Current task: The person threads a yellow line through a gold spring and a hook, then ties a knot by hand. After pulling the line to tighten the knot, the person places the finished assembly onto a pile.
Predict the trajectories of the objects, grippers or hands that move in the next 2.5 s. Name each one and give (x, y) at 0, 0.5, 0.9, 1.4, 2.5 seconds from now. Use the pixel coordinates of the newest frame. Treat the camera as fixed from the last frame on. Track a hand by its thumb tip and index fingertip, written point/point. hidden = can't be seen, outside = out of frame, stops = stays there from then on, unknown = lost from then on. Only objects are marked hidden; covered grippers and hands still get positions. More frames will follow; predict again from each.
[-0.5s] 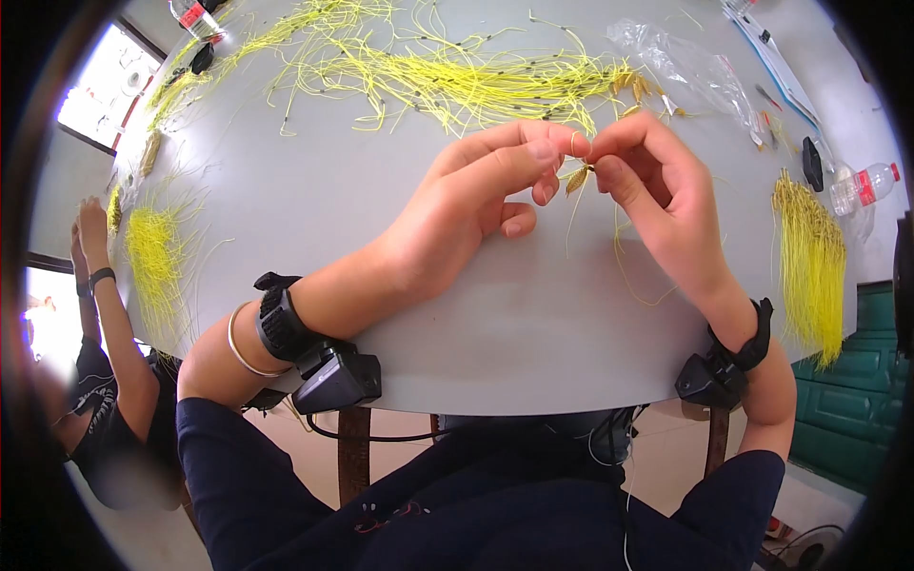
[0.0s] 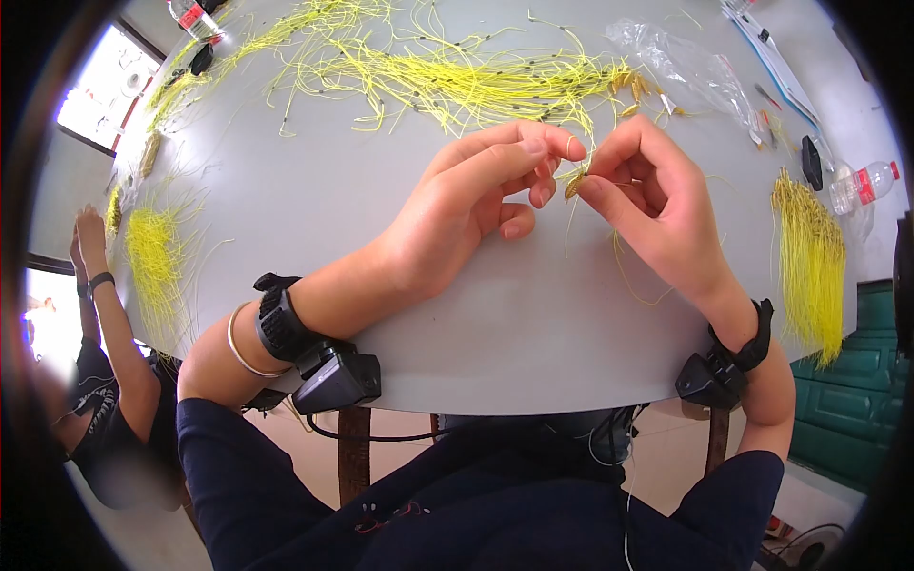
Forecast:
yellow fishing line: (614, 236) (612, 242) (578, 172) (591, 180) (592, 196)
gold spring: (574, 186) (578, 192) (575, 201) (616, 192) hidden
right hand: (592, 183)/(600, 174) (597, 193)/(604, 184) (610, 202)/(605, 194) (648, 194)/(640, 183) (594, 255)/(603, 251)

